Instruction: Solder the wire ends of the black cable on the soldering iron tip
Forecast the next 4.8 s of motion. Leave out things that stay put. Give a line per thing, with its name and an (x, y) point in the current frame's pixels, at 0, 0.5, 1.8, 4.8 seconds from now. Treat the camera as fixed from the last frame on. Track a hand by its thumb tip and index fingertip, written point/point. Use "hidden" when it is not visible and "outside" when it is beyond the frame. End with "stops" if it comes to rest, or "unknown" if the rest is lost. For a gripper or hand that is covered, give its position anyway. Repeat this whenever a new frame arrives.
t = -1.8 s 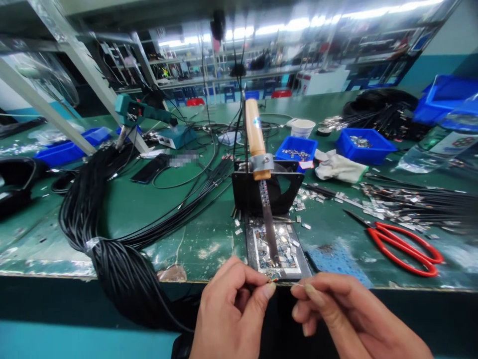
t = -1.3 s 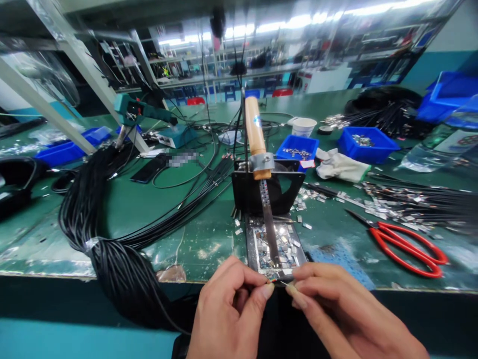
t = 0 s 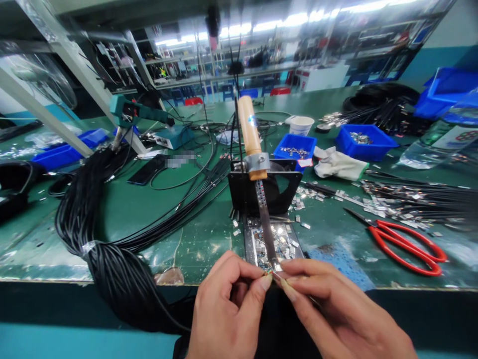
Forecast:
black cable with metal connector ends: (269, 274) (268, 272) (271, 274) (247, 320)
left hand: (264, 273)/(268, 289) (262, 270)/(268, 287) (265, 273)/(269, 289) (284, 321)/(281, 302)

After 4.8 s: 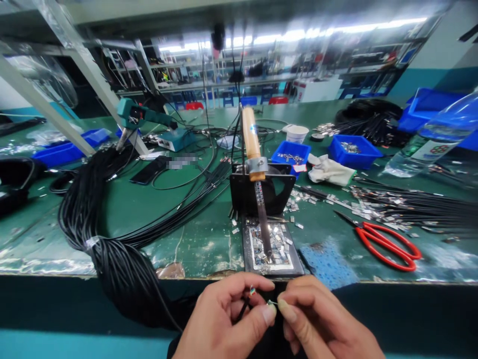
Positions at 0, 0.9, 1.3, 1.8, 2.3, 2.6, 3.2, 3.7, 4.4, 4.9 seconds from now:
black cable with metal connector ends: (245, 306) (235, 280) (233, 275) (236, 272) (236, 269) stops
left hand: (278, 305)/(276, 291) (268, 273)/(261, 278) (266, 263)/(264, 271) (266, 262)/(264, 269) (269, 257)/(267, 262) stops

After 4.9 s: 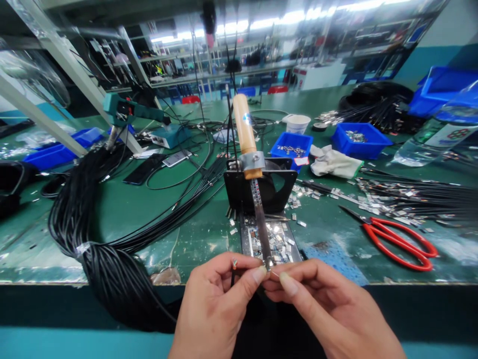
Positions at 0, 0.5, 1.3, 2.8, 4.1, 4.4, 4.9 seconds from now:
right hand: (279, 277)/(276, 284) (280, 279)/(277, 286) (281, 282)/(278, 290) (282, 284)/(278, 293) (281, 287)/(276, 296) (282, 284)/(277, 293) (282, 283)/(278, 291)

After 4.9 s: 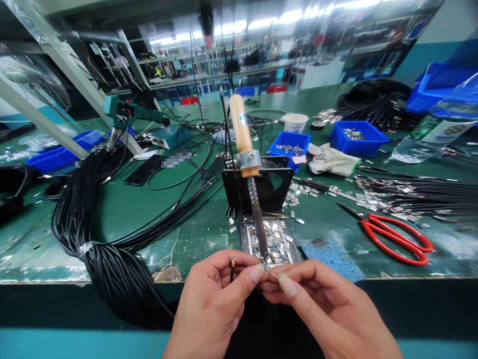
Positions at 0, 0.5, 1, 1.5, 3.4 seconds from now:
black cable with metal connector ends: (232, 274) (233, 273) (231, 272) (232, 273) (226, 305)
left hand: (262, 259)/(260, 267) (264, 260)/(260, 266) (263, 257)/(260, 266) (265, 257)/(261, 265) (265, 297)/(257, 303)
right hand: (280, 278)/(275, 286) (280, 276)/(276, 285) (279, 278)/(276, 287) (279, 278)/(275, 287) (364, 269)/(383, 276)

